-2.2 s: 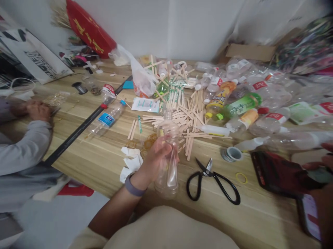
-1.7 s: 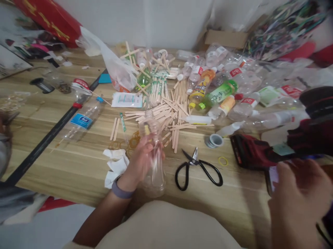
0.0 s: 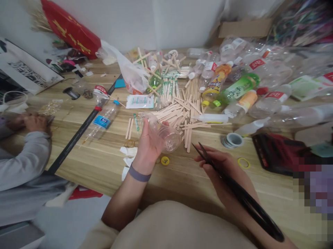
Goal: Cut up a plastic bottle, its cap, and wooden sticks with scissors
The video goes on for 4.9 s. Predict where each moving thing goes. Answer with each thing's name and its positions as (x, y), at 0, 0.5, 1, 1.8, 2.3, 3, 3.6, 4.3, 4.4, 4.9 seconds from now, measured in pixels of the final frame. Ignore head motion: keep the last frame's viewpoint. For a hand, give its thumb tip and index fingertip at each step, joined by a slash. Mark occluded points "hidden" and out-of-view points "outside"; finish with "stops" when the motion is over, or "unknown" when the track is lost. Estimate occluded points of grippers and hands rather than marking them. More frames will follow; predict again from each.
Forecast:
clear plastic bottle: (161, 133) (163, 134) (163, 138) (163, 141) (164, 141) (166, 140) (167, 140) (167, 133) stops
black-handled scissors: (232, 185) (227, 197) (212, 181) (207, 186) (213, 188) (214, 204) (213, 200) (218, 184) (216, 178) (210, 175)
left hand: (146, 120)/(161, 118) (151, 123)/(162, 119) (157, 124)/(166, 123) (159, 127)/(165, 132) unknown
right hand: (204, 162)/(202, 156) (201, 166)/(196, 158) (199, 162)/(191, 158) (204, 167)/(193, 165) (205, 170)/(194, 173) (201, 175)/(187, 165) (201, 173)/(189, 163) (200, 164)/(191, 155) (197, 160)/(190, 152) (193, 158)/(187, 153)

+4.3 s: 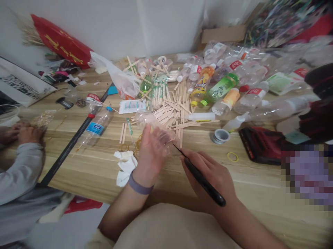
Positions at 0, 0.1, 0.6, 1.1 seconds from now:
black-handled scissors: (199, 175) (198, 171) (196, 172) (213, 180)

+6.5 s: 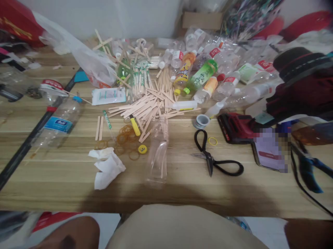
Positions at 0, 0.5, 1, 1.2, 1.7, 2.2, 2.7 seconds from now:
clear plastic bottle: (158, 154) (161, 150) (153, 141) (151, 133) stops
black-handled scissors: (213, 159) (205, 153) (220, 154) (234, 160) (197, 185) (187, 185) (189, 186)

